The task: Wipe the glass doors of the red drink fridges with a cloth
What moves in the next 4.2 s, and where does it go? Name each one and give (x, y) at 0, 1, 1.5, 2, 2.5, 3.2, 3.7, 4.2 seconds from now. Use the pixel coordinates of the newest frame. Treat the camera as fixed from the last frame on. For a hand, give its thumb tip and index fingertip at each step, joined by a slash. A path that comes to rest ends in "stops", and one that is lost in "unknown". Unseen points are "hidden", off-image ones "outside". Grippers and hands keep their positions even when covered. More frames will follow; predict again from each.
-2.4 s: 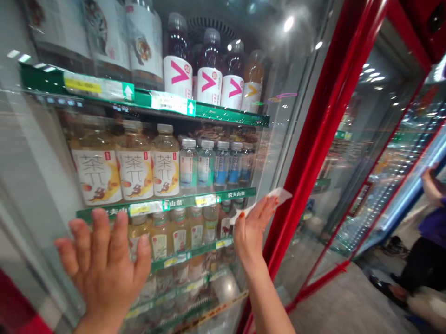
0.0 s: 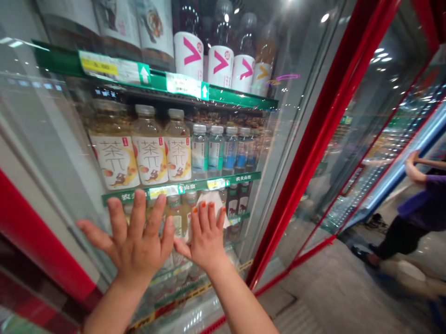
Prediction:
white wiping cloth: (211, 208) (185, 215) (145, 238) (188, 226) (245, 206) (221, 197) (218, 207) (209, 199)
left hand: (172, 220)/(163, 199) (156, 244)/(123, 224) (178, 245)/(126, 248) (165, 260)/(134, 259) (175, 218)/(167, 197) (172, 219)/(167, 200) (183, 222)/(172, 204) (186, 241)/(180, 226)
right hand: (180, 236)/(199, 209) (166, 238)/(155, 217) (141, 258)/(116, 250) (168, 244)/(150, 232) (219, 215)/(243, 197) (205, 221)/(217, 198) (212, 226)/(212, 207) (198, 215)/(191, 199)

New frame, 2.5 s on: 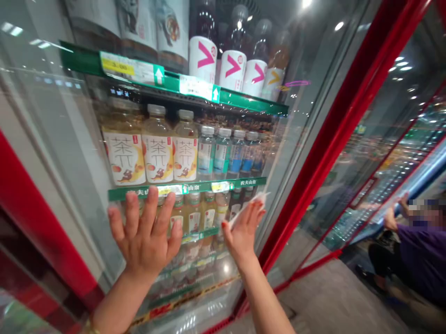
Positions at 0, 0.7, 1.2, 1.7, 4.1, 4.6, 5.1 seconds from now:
white wiping cloth: (249, 210) (225, 199) (221, 209) (213, 200) (263, 218) (260, 199) (249, 171)
left hand: (178, 217)/(172, 195) (176, 218)/(172, 199) (186, 222)/(177, 204) (187, 241)/(182, 226) unknown
right hand: (221, 217)/(248, 201) (208, 222)/(221, 200) (214, 228)/(216, 209) (201, 216)/(195, 200) (249, 221)/(275, 212) (247, 204)/(273, 193) (232, 184)/(256, 163)

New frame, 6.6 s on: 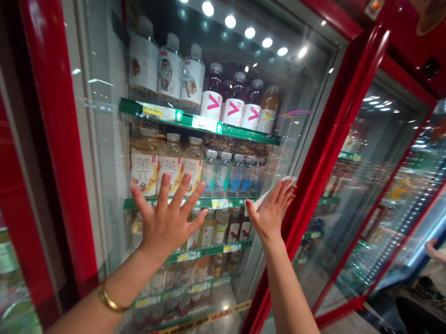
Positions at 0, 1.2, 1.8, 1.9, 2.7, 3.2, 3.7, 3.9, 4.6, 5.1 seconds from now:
white wiping cloth: (270, 195) (221, 195) (212, 178) (204, 174) (215, 195) (252, 213) (253, 221) (229, 243) (261, 222) (249, 223)
left hand: (203, 209)/(206, 185) (171, 233)/(165, 213) (168, 263)/(170, 242) (169, 262)/(171, 242) (143, 292)/(146, 277) (174, 244)/(164, 224) unknown
right hand: (240, 199)/(278, 181) (191, 221)/(204, 189) (172, 203)/(195, 170) (163, 202)/(185, 167) (179, 207)/(203, 181) (217, 217)/(255, 203) (224, 228)/(260, 216) (201, 257)/(235, 232) (229, 232)/(269, 218) (210, 238)/(255, 220)

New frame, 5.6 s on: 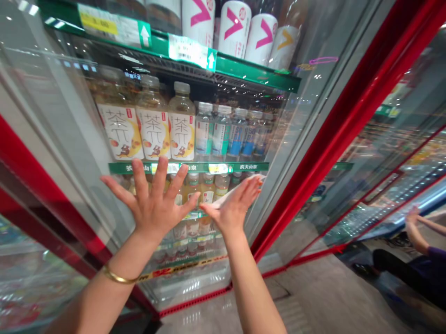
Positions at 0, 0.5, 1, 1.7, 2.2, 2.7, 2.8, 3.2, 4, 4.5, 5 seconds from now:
white wiping cloth: (237, 191) (227, 191) (212, 202) (237, 217) (232, 207) (224, 204) (218, 203) (242, 164) (269, 151) (270, 139) (197, 162)
left hand: (198, 194)/(187, 168) (197, 193)/(187, 167) (184, 192)/(187, 171) (170, 214)/(166, 199) (170, 212)/(166, 198) (169, 212)/(166, 199) (168, 212)/(166, 199) (169, 211)/(165, 199) (173, 210)/(166, 200) (180, 209)/(170, 199) (169, 231)/(134, 226)
right hand: (202, 205)/(246, 186) (202, 204)/(231, 185) (189, 218)/(214, 196) (203, 222)/(235, 207) (198, 216)/(237, 201) (191, 217)/(209, 197) (187, 223)/(194, 202) (207, 188)/(231, 155) (219, 176)/(260, 135) (221, 168)/(256, 123) (160, 201)/(148, 165)

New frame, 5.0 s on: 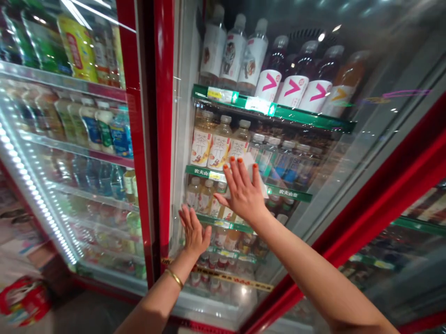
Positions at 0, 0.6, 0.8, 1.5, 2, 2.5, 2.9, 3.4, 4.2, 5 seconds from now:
white wiping cloth: (247, 176) (200, 218) (241, 218) (287, 215) (269, 249) (262, 281) (250, 294) (243, 293) (236, 281) (258, 292)
left hand: (208, 227)/(190, 212) (194, 249)/(179, 233) (193, 250)/(180, 232) (207, 232)/(198, 218) (218, 239)/(218, 226) (212, 239)/(214, 223) (219, 230)/(219, 217) (219, 236)/(219, 221) (211, 282)/(213, 281) (212, 284)/(215, 284)
right hand: (213, 199)/(216, 171) (193, 225)/(180, 211) (220, 228)/(214, 211) (254, 215)/(287, 208) (244, 245)/(274, 248) (246, 268)/(270, 278) (234, 291)/(237, 286) (227, 285)/(227, 280) (223, 275)/(234, 275) (244, 283)/(262, 289)

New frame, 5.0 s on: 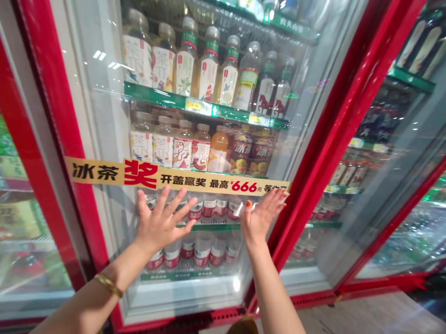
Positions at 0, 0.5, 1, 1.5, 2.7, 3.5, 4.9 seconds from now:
white wiping cloth: (266, 201) (241, 193) (197, 197) (168, 196) (196, 187) (135, 199) (121, 211)
left hand: (192, 221)/(196, 203) (184, 216)/(183, 201) (165, 228)/(148, 214) (165, 232)/(154, 226) (163, 234)/(148, 221) (143, 241)/(125, 229) (159, 221)/(156, 197)
right hand: (243, 203)/(271, 193) (220, 199)/(242, 183) (172, 214)/(172, 187) (149, 212)/(129, 190) (205, 187)/(197, 185) (131, 210)/(112, 188) (212, 216)/(208, 199)

